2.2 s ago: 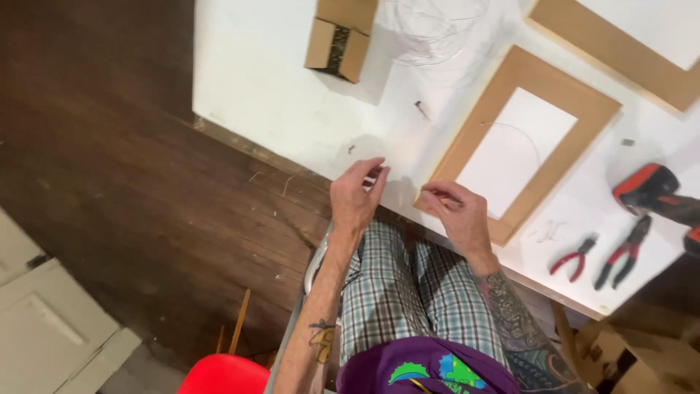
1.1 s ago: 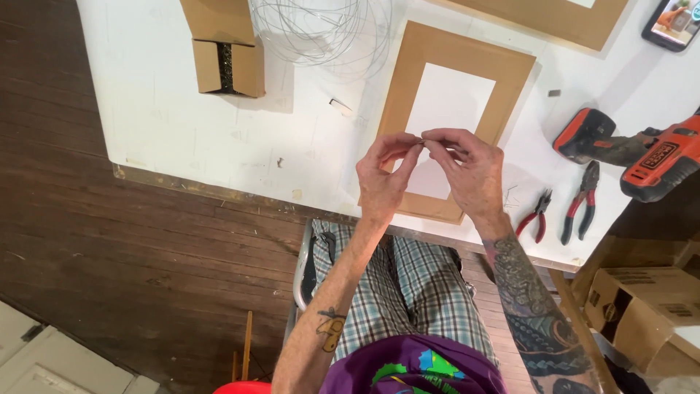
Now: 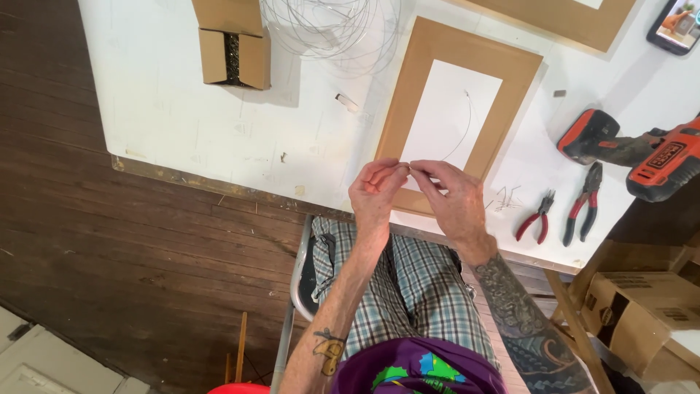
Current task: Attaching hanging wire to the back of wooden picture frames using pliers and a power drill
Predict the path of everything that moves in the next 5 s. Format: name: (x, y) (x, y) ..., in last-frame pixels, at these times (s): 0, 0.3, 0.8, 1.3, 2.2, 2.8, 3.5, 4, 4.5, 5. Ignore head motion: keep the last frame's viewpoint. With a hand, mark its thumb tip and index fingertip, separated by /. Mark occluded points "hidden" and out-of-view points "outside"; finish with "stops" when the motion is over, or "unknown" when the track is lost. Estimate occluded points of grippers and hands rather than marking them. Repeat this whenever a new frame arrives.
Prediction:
orange and black cordless drill: (652, 155) (652, 155) (652, 155) (652, 155) (652, 155) (652, 155) (585, 214) (442, 252) (409, 248) (384, 236)
short piece of hanging wire: (464, 136) (462, 135) (467, 154) hidden hidden (456, 185) (382, 131) (397, 152) (400, 151) (415, 150)
small screw: (406, 165) (401, 165) (408, 168) (409, 170) (412, 174) (408, 186) (363, 178) (367, 180) stops
left hand: (408, 169)/(395, 157) (405, 170)/(392, 159) (412, 175)/(392, 160) (414, 176)/(395, 163) (416, 183)/(403, 163) (404, 191)/(409, 187) (362, 185)/(363, 179) stops
right hand: (412, 170)/(410, 164) (406, 170)/(404, 164) (413, 171)/(411, 166) (412, 176)/(410, 167) (419, 180)/(415, 174) (578, 178)/(623, 183) (565, 195)/(564, 190) (414, 244)/(427, 225) (394, 260)/(397, 242) (380, 251)/(388, 227)

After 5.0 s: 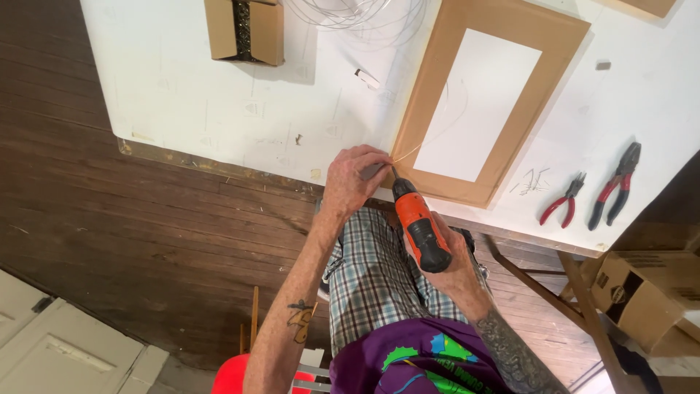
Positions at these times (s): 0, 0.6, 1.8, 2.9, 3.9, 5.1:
orange and black cordless drill: (419, 224) (416, 218) (420, 212) (421, 207) (623, 147) (680, 152)
short piece of hanging wire: (446, 128) (441, 121) (421, 111) (415, 112) (426, 117) (426, 117)
small screw: (300, 137) (300, 137) (300, 137) (300, 137) (297, 141) (402, 79)
left hand: (390, 167)/(390, 164) (387, 166)/(388, 164) (388, 168)/(374, 141) (388, 167)/(372, 139) (309, 147)/(299, 140) (426, 110)/(410, 92)
right hand: (408, 236)/(415, 211) (401, 233)/(414, 215) (410, 235)/(417, 235) (412, 233)/(419, 230) (620, 145)/(637, 142) (445, 112)/(451, 101)

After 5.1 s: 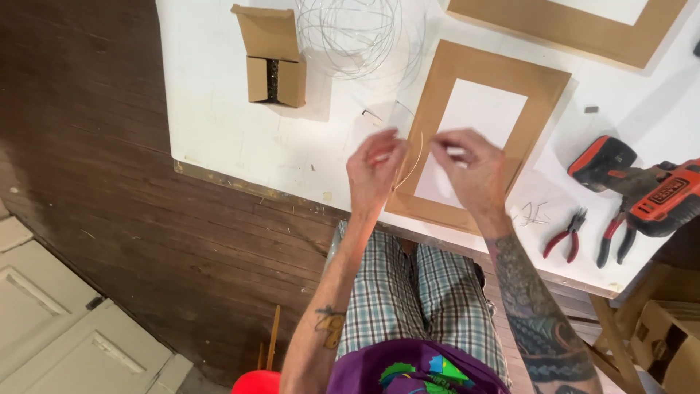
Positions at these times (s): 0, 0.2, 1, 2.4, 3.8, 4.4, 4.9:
orange and black cordless drill: (654, 195) (654, 195) (654, 195) (654, 195) (654, 195) (654, 195) (524, 282)
short piece of hanging wire: (421, 148) (422, 145) (452, 172) (436, 206) stops
small screw: (398, 118) (416, 108) (476, 141) hidden hidden hidden (500, 215)
left hand: (411, 144)/(399, 129) (415, 112)/(401, 99) (483, 149)/(481, 138) (487, 222)/(488, 221) (497, 220)/(502, 217) (508, 219)/(506, 217) (508, 218)/(504, 217)
right hand: (425, 146)/(431, 137) (418, 109)/(422, 101) (488, 141)/(491, 136) (501, 222)/(504, 219) (506, 218)/(505, 218) (593, 176)/(649, 179) (505, 288)/(513, 282)

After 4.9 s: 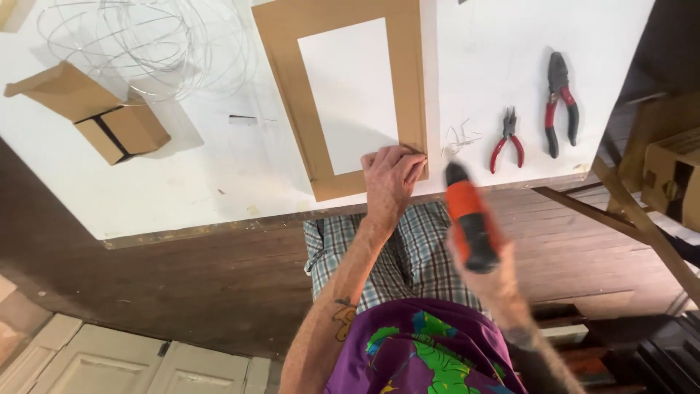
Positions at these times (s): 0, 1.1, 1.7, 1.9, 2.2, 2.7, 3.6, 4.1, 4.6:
orange and black cordless drill: (469, 217) (436, 213) (460, 204) (454, 207) (456, 205) stops
right hand: (451, 232)/(457, 222) (431, 243)/(443, 216) (446, 232)/(455, 218) (444, 231)/(456, 212) (442, 229)/(459, 207) (447, 223)/(461, 207) (456, 229)/(466, 199) (462, 231)/(466, 206) (461, 227)/(466, 207)

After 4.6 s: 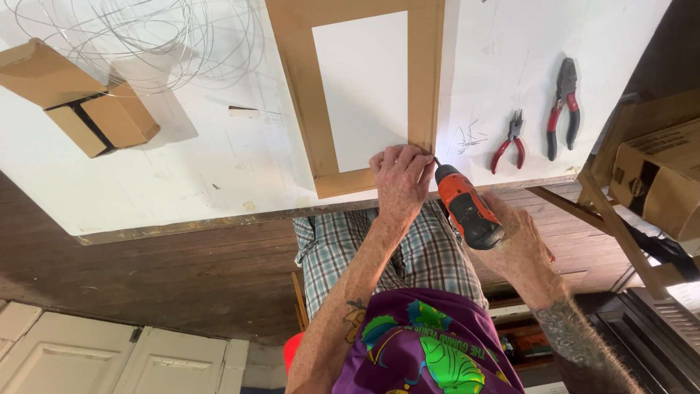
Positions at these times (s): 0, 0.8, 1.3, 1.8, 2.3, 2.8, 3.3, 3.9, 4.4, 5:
orange and black cordless drill: (467, 207) (468, 203) (467, 203) (434, 235) (374, 218) (367, 216) (363, 217) (374, 208) (365, 209) (348, 218)
left hand: (433, 158)/(430, 160) (433, 156)/(428, 162) (433, 158)/(426, 162) (361, 190)/(338, 186) (318, 183)/(300, 177) (322, 182)/(310, 175) (323, 182)/(313, 175) stops
right hand: (469, 232)/(473, 211) (470, 226)/(475, 206) (471, 228)/(477, 205) (433, 261)/(434, 235) (369, 251)/(368, 217) (360, 248)/(355, 225) (358, 253)/(355, 228) (369, 253)/(364, 205) (355, 256)/(359, 228) (337, 263)/(329, 240)

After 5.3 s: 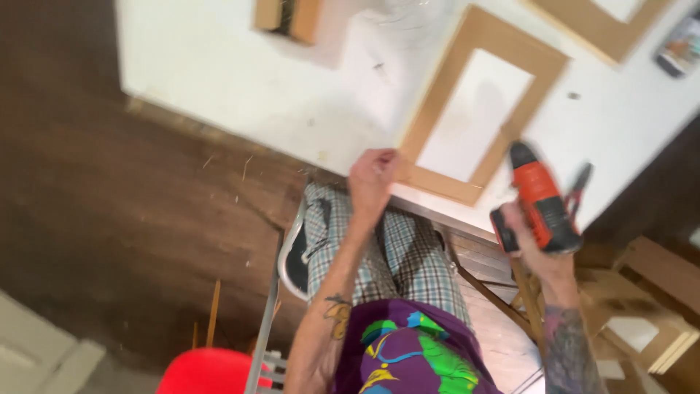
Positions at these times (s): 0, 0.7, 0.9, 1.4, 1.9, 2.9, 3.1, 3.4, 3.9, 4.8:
wooden picture frame with hazmat-suit portrait: (476, 109) (476, 109) (476, 109) (476, 109) (464, 114) (558, 34) outside outside outside outside
orange and black cordless drill: (539, 200) (629, 153) (625, 153) (631, 154) stops
left hand: (397, 159)/(394, 152) (410, 156)/(405, 151) (403, 157)/(399, 151) (399, 161)/(395, 152) (385, 167)/(392, 154) (521, 49)/(510, 4) (520, 18)/outside outside outside outside
right hand: (510, 212)/(536, 181) (605, 154)/(644, 135) (600, 153)/(638, 135) (604, 161)/(654, 138) (493, 205)/(506, 181) (618, 103)/(639, 68) (618, 78)/(656, 44) outside outside outside

